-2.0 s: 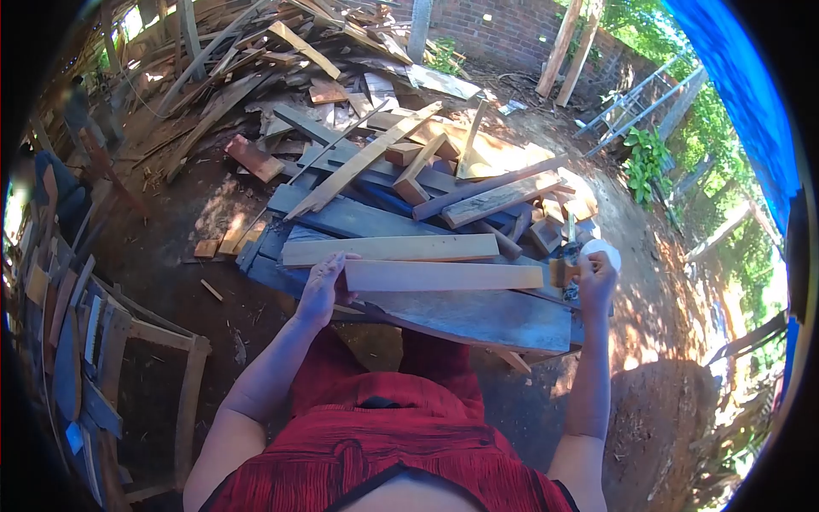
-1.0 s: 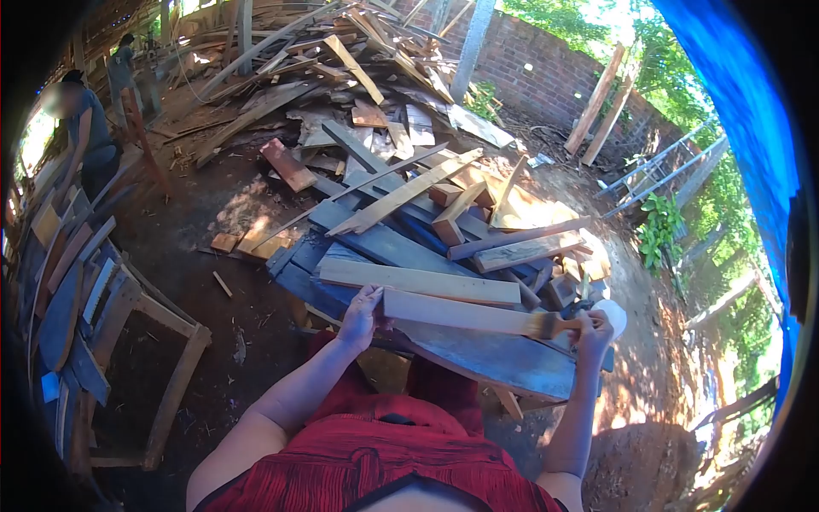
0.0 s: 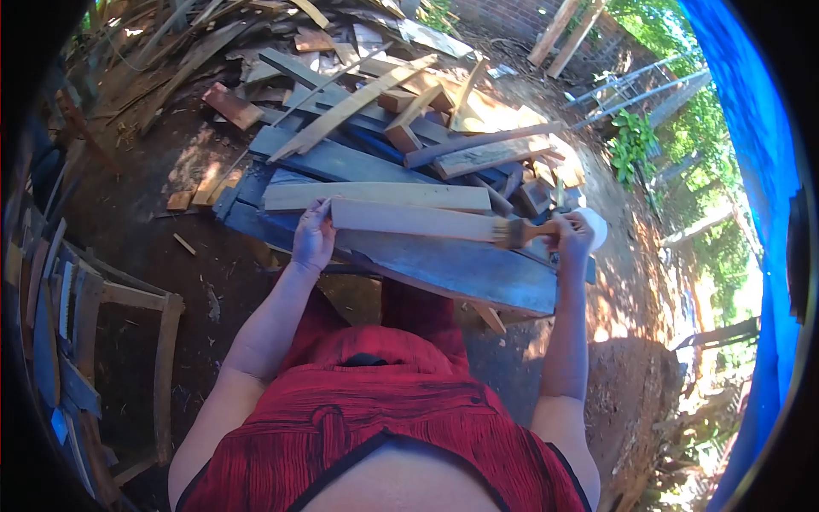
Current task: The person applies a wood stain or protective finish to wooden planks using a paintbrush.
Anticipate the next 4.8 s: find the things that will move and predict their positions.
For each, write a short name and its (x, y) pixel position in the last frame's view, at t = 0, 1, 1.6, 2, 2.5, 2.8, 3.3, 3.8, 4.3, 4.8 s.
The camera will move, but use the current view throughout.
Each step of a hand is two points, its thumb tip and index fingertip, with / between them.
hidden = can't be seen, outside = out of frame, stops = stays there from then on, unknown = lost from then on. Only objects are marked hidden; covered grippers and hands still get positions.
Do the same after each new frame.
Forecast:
wooden-handled paintbrush: (526, 232) (320, 198) (531, 230) (543, 224) (349, 203) (362, 204) (536, 234) (506, 226) (346, 206) (521, 239)
right hand: (558, 213)/(553, 218) (340, 162)/(343, 171) (563, 214)/(560, 218) (560, 208)/(560, 214) (367, 173)/(370, 181) (397, 170)/(396, 179) (572, 223)/(569, 225) (518, 207)/(518, 217) (378, 178)/(380, 187) (560, 230)/(556, 231)

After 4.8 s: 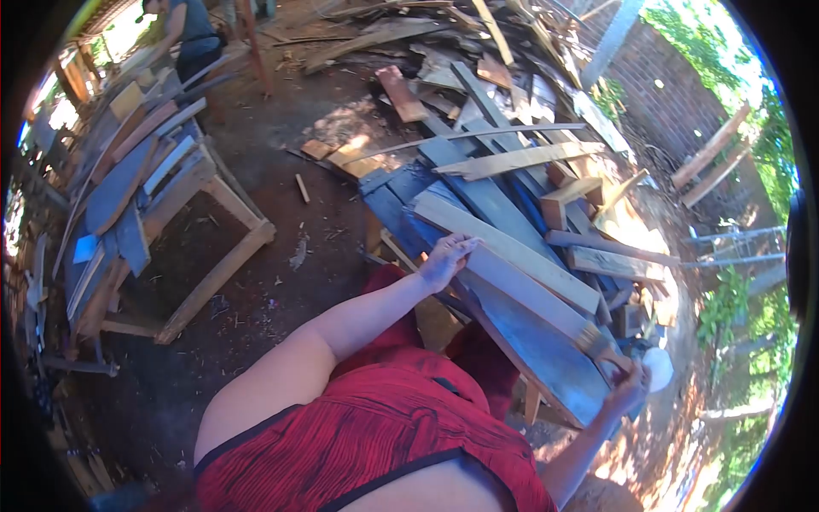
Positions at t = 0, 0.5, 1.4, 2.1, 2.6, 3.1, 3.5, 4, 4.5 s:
wooden-handled paintbrush: (607, 353) (588, 334) (574, 372) (569, 371) (571, 371) (568, 370) (557, 363) (560, 365) (563, 367)
smooth pale wooden plank: (535, 294) (524, 289) (534, 310) (557, 214) (510, 151) (518, 167) (512, 171) stops
left hand: (471, 241)/(481, 240) (473, 240)/(483, 240) (499, 273)/(498, 272) (480, 204)/(490, 208) (459, 164)/(460, 165) (488, 207)/(488, 171) (558, 383)/(566, 375) (553, 388)/(565, 378) (582, 330)/(600, 316)
right hand: (640, 361)/(636, 360) (606, 346)/(602, 343) (608, 385)/(598, 384) (605, 385)/(596, 383) (606, 385)/(596, 384) (605, 384)/(596, 382) (589, 377)/(576, 373) (563, 354)/(550, 355) (605, 380)/(594, 379)

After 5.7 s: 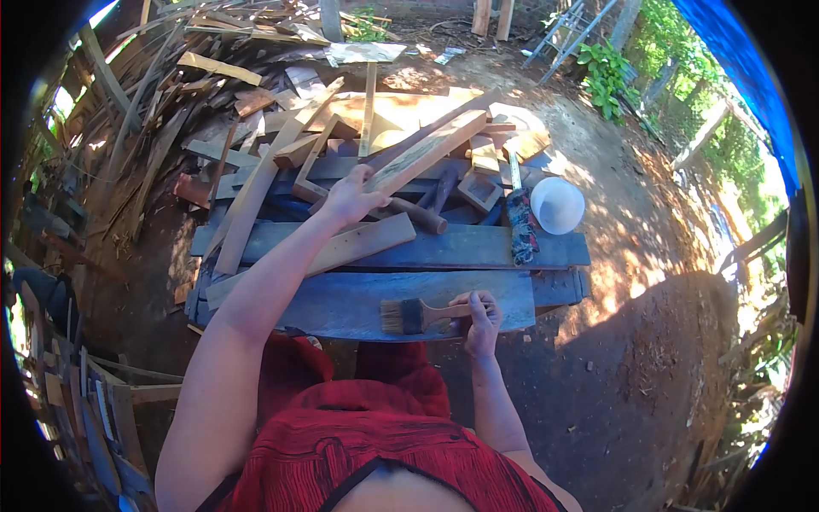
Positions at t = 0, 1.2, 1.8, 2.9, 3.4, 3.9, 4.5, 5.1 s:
wooden-handled paintbrush: (426, 315) (423, 315) (421, 315) (421, 304) (354, 213) (187, 333) (245, 277) (372, 193)
thick yellowish wooden plank: (424, 154) (331, 299) (308, 254) (304, 263) (307, 276) (297, 276) (289, 285) (301, 279)
left hand: (384, 199)/(367, 180) (216, 332)/(247, 343) (204, 296)/(235, 304) (190, 300)/(233, 310) (199, 331)/(224, 318) (183, 334)/(212, 322) (183, 333)/(214, 320) (193, 331)/(215, 320)
right hand: (475, 294)/(466, 303) (474, 289)/(463, 299) (471, 290)/(462, 300) (471, 273)/(464, 286) (345, 183)/(357, 187) (169, 313)/(185, 312) (241, 223)/(252, 232) (355, 159)/(373, 157)

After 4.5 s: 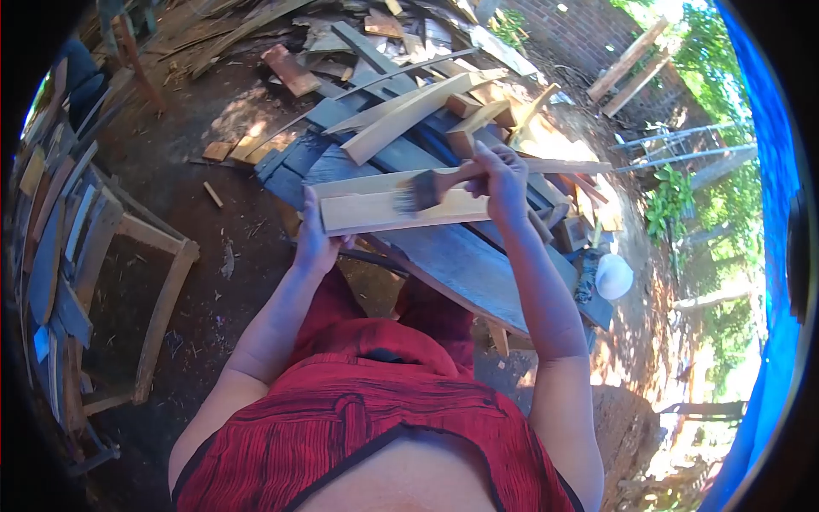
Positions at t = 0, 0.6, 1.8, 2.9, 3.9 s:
wooden-handled paintbrush: (439, 184) (543, 191) (526, 196) (338, 173) (474, 179)
thick yellowish wooden plank: (412, 210) (428, 210) (426, 207) (417, 205) (419, 206)
left hand: (306, 189)/(354, 198) (323, 195)/(352, 199) (310, 186)/(351, 195) (292, 187)/(341, 183) (317, 189)/(350, 195)
right hand: (480, 143)/(480, 156) (552, 161)/(558, 168) (559, 172)/(557, 183) (369, 113)/(374, 128) (471, 145)/(481, 153)

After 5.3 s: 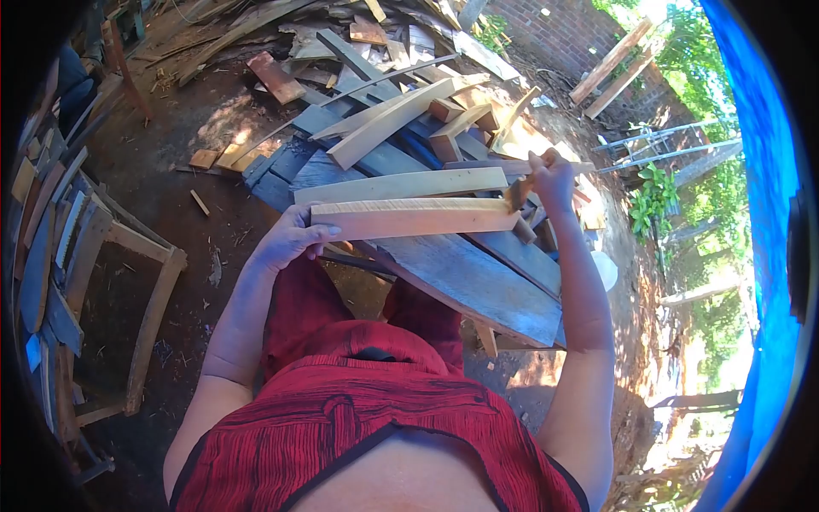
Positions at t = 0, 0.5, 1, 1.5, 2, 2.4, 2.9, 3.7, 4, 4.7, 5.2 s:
wooden-handled paintbrush: (522, 188) (312, 182) (481, 196) (530, 199) (321, 177) (385, 180) (547, 205) (319, 177) (435, 190) (512, 194) (314, 178)
right hand: (536, 154)/(540, 169) (317, 131)/(327, 143) (512, 160)/(512, 168) (540, 164)/(544, 174) (314, 127)/(328, 137) (410, 126)/(416, 139) (568, 173)/(567, 183) (327, 128)/(339, 141) (464, 145)/(468, 156) (516, 163)/(523, 170) (331, 121)/(339, 135)

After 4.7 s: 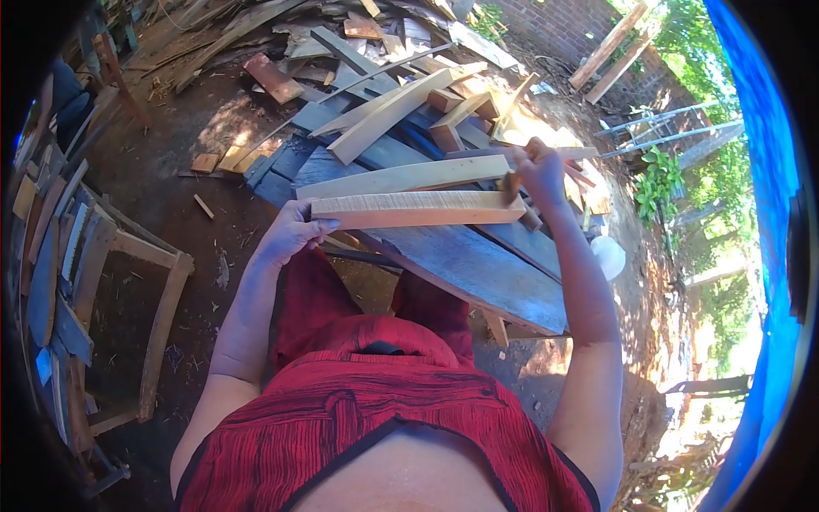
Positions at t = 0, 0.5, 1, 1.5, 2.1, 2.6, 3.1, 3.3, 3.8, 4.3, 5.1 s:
wooden-handled paintbrush: (514, 180) (312, 173) (523, 191) (493, 184) (394, 189) (556, 195) (445, 170) (356, 167) (503, 186) (517, 184) (526, 204)
thick yellowish wooden plank: (418, 209) (411, 209) (417, 208) (418, 208) (420, 203) (422, 196) (412, 196) (412, 195) (413, 194) (418, 192) (426, 193)
left hand: (335, 224)/(335, 216) (335, 223)/(332, 217) (336, 225)/(336, 218) (335, 226)/(335, 219) (315, 188)/(335, 209) (315, 184)/(335, 203) (307, 186)/(334, 201) (301, 181)/(334, 201) (303, 184)/(333, 194) (304, 180)/(330, 187) (322, 183)/(341, 188)
right hand: (517, 149)/(525, 155) (327, 116)/(335, 129) (551, 159)/(551, 169) (495, 150)/(503, 158) (437, 149)/(436, 161) (577, 170)/(577, 179) (450, 141)/(453, 150) (376, 131)/(382, 143) (540, 166)/(538, 172) (529, 157)/(531, 166) (562, 195)/(557, 198)

